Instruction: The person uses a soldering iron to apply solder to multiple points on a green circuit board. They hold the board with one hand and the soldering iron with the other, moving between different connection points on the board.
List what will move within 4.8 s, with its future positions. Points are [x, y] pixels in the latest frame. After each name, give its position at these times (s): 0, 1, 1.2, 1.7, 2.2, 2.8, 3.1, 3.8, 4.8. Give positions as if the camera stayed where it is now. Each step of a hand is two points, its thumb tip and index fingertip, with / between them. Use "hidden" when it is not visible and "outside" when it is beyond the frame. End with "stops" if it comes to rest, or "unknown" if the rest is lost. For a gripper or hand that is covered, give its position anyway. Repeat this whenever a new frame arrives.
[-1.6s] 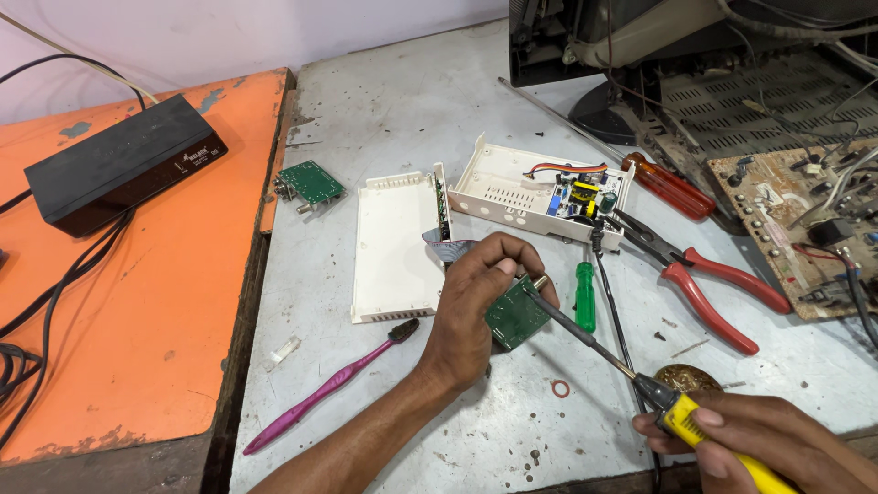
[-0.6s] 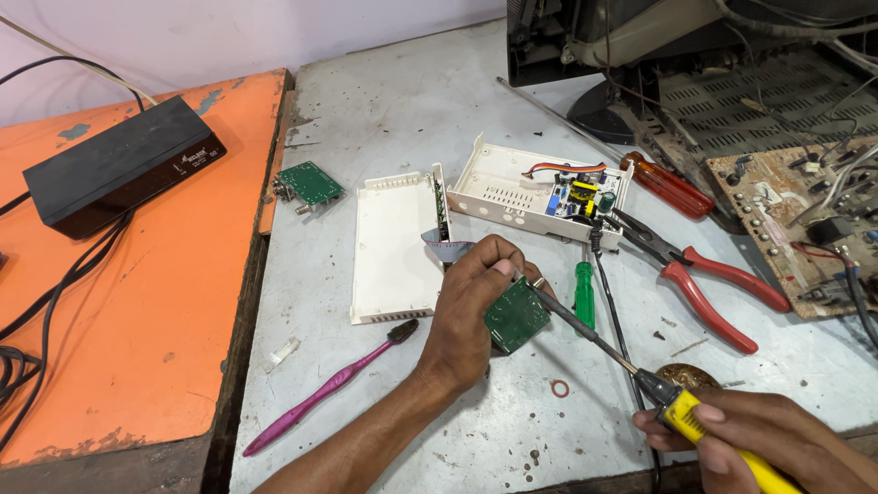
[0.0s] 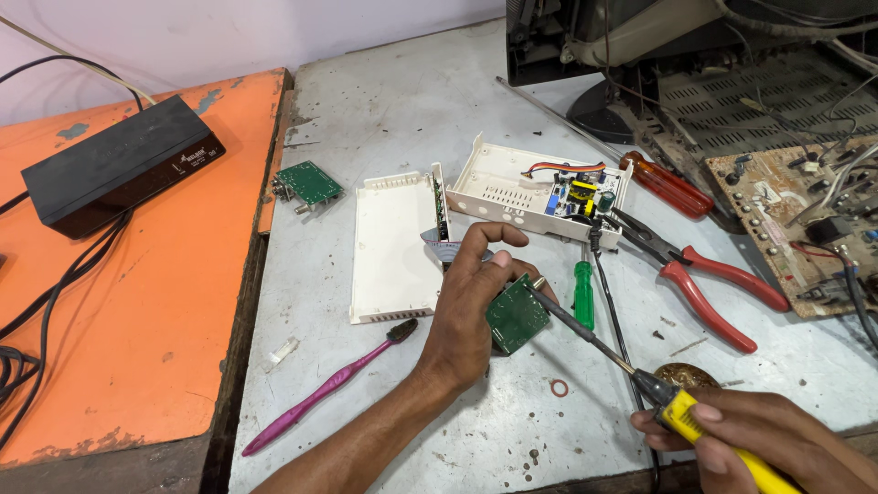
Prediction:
green circuit board with ribbon cable: [517, 316] [483, 302] [474, 299] [466, 308] [476, 312] [468, 300] [469, 302] [471, 302] [456, 290]
yellow soldering iron: [675, 406] [864, 433] outside outside outside [617, 413] [597, 393] [586, 391] [707, 410]
left hand: [502, 257]/[523, 246] [493, 236]/[500, 226] [472, 226]/[489, 223] [446, 227]/[485, 231] [461, 233]/[498, 240] [414, 209]/[478, 232] [415, 210]/[480, 235] [415, 211]/[482, 236] [501, 295]/[480, 295]
right hand: [695, 427]/[685, 392] [847, 451]/[837, 428] outside/[865, 451] outside outside [644, 417]/[630, 406] [613, 427]/[614, 390] [607, 435]/[616, 387] [731, 439]/[728, 394]

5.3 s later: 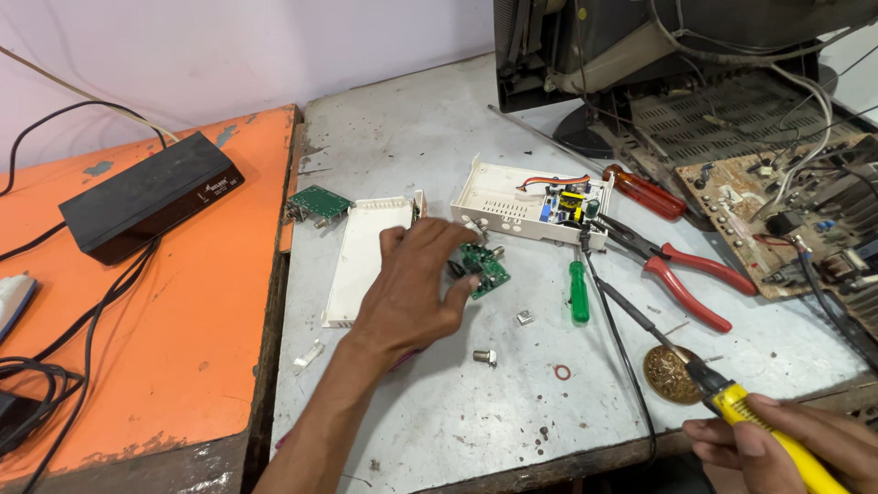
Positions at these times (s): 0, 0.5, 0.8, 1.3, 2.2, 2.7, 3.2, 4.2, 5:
green circuit board with ribbon cable: [481, 269] [480, 279] [499, 286] [490, 280] [510, 316] stops
yellow soldering iron: [727, 397] [747, 418] [767, 425] [794, 440] [787, 452] [684, 388] [704, 372] [664, 376] [661, 376]
left hand: [472, 287]/[474, 235] [475, 287]/[477, 235] [473, 285]/[481, 274] [466, 288]/[475, 274] [495, 323]/[511, 312] [478, 312]/[491, 304] [499, 354]/[511, 291] [503, 349]/[511, 286] [504, 349]/[511, 287]
right hand: [754, 422]/[748, 388] [781, 441]/[774, 406] [813, 470]/[810, 423] [845, 487]/[843, 454] [862, 471]/[833, 445] [725, 386]/[706, 379] [742, 369]/[722, 368] [687, 372]/[683, 358] [685, 371]/[685, 360]

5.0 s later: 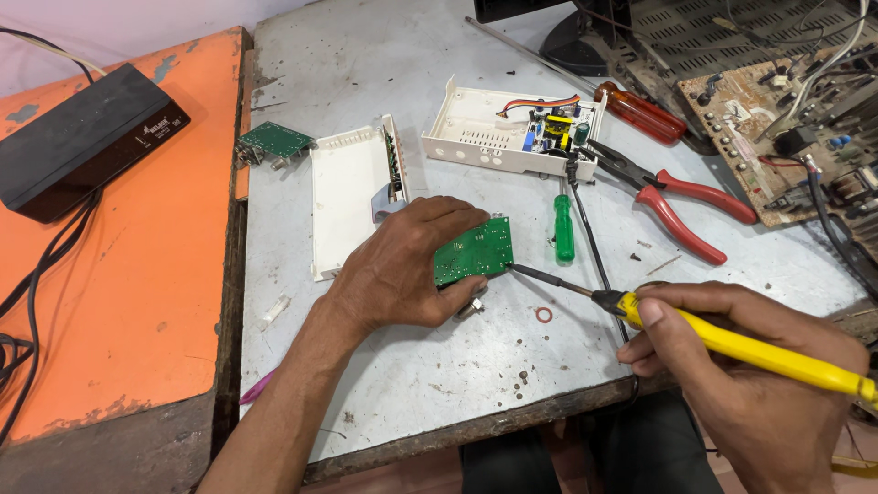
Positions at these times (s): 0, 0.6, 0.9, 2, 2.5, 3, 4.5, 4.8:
green circuit board with ribbon cable: [473, 251] [474, 251] [471, 254] [476, 268] [476, 267] [475, 269] [470, 263] [469, 262]
yellow soldering iron: [628, 306] [626, 305] [621, 310] [675, 338] [648, 346] [649, 354] [686, 356] [673, 360]
left hand: [474, 287]/[480, 223] [473, 287]/[483, 222] [469, 284]/[481, 221] [474, 297]/[487, 239] [475, 298]/[487, 239] [479, 299]/[489, 240] [472, 291]/[487, 230] [473, 294]/[484, 230]
right hand: [652, 299]/[653, 289] [648, 298]/[653, 290] [642, 304]/[646, 291] [714, 338]/[704, 333] [682, 349]/[679, 337] [681, 356]/[677, 346] [726, 355]/[711, 342] [716, 365]/[710, 354]

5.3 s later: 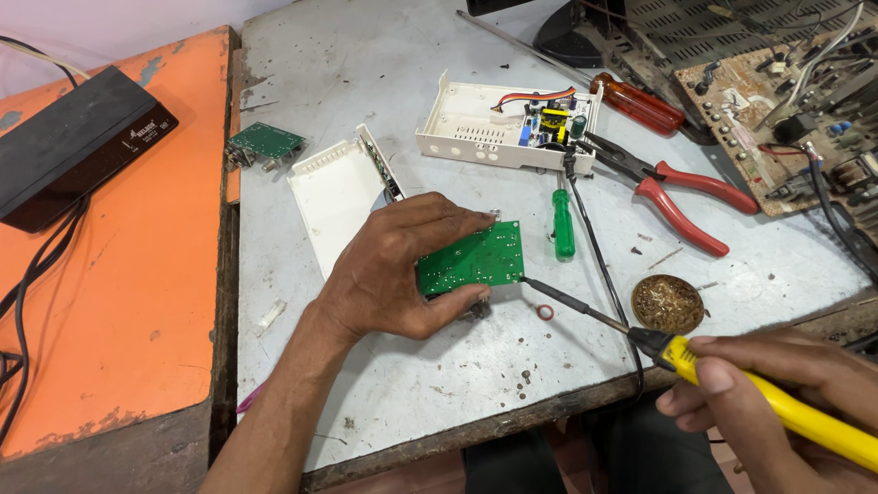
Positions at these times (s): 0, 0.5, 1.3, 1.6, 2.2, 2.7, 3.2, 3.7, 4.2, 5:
green circuit board with ribbon cable: [472, 258] [473, 257] [472, 246] [474, 248] [474, 245] [475, 246] [480, 245] [479, 252] [477, 248] [448, 220]
yellow soldering iron: [675, 353] [671, 347] [723, 338] [714, 353] [704, 360] [687, 356] [736, 356] [721, 366] [714, 373] [694, 349]
left hand: [477, 294]/[489, 225] [476, 289]/[489, 224] [481, 277]/[482, 215] [485, 282]/[486, 214] [488, 281]/[486, 211] [486, 279]/[485, 210] [498, 273]/[493, 215] [492, 284]/[490, 217] [493, 286]/[487, 213] [423, 186]/[486, 211]
right hand: [717, 357]/[712, 343] [712, 347]/[706, 338] [780, 349]/[764, 327] [768, 359]/[744, 330] [768, 364]/[745, 341] [749, 369]/[731, 353] [801, 379]/[782, 350] [782, 377]/[765, 358] [774, 382]/[744, 349] [699, 353]/[700, 323]

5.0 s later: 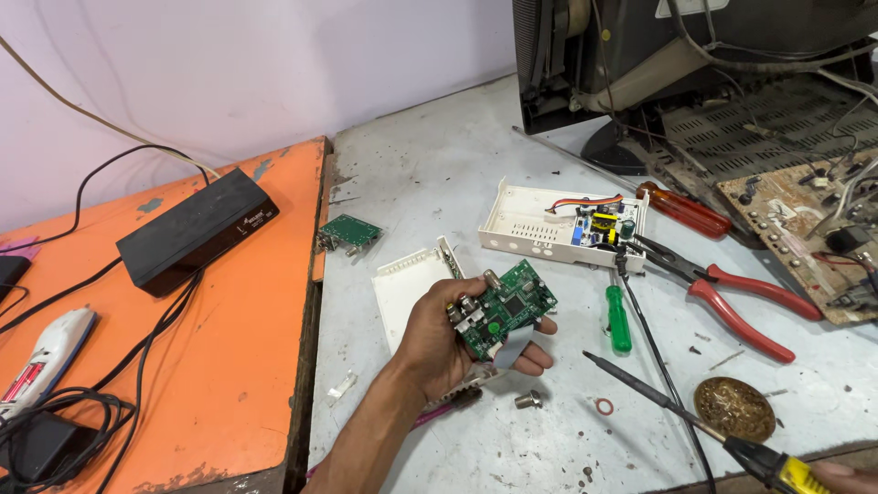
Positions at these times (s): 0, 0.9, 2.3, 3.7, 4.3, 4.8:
green circuit board with ribbon cable: [502, 310] [512, 322] [513, 325] [553, 357] [550, 364] [551, 365]
yellow soldering iron: [782, 471] [662, 422] [641, 422] outside outside outside
left hand: [480, 277]/[539, 303] [495, 286]/[540, 311] [493, 291]/[540, 315] [561, 391]/[567, 336] [554, 406]/[565, 334] [556, 407]/[570, 339]
right hand: [789, 477]/[785, 439] [672, 471]/[680, 431] [640, 475]/[649, 438] outside outside outside

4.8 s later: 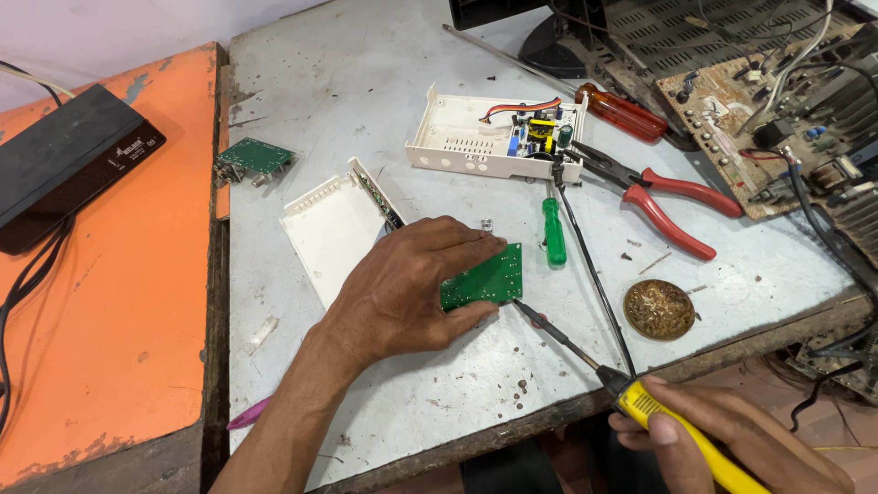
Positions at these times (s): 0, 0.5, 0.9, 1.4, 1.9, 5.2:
green circuit board with ribbon cable: [481, 279] [482, 280] [480, 280] [471, 257] [480, 266] [483, 275]
yellow soldering iron: [632, 398] [633, 398] [633, 397] [734, 415] [824, 415] [679, 446]
left hand: [487, 317]/[500, 251] [488, 316]/[498, 252] [489, 308]/[495, 250] [503, 284]/[497, 224] [487, 293]/[481, 239] [503, 303]/[503, 240]
right hand: [661, 416]/[657, 382] [658, 413]/[654, 382] [662, 413]/[662, 380] [792, 434]/[741, 390] outside/[858, 431] outside/[615, 483]

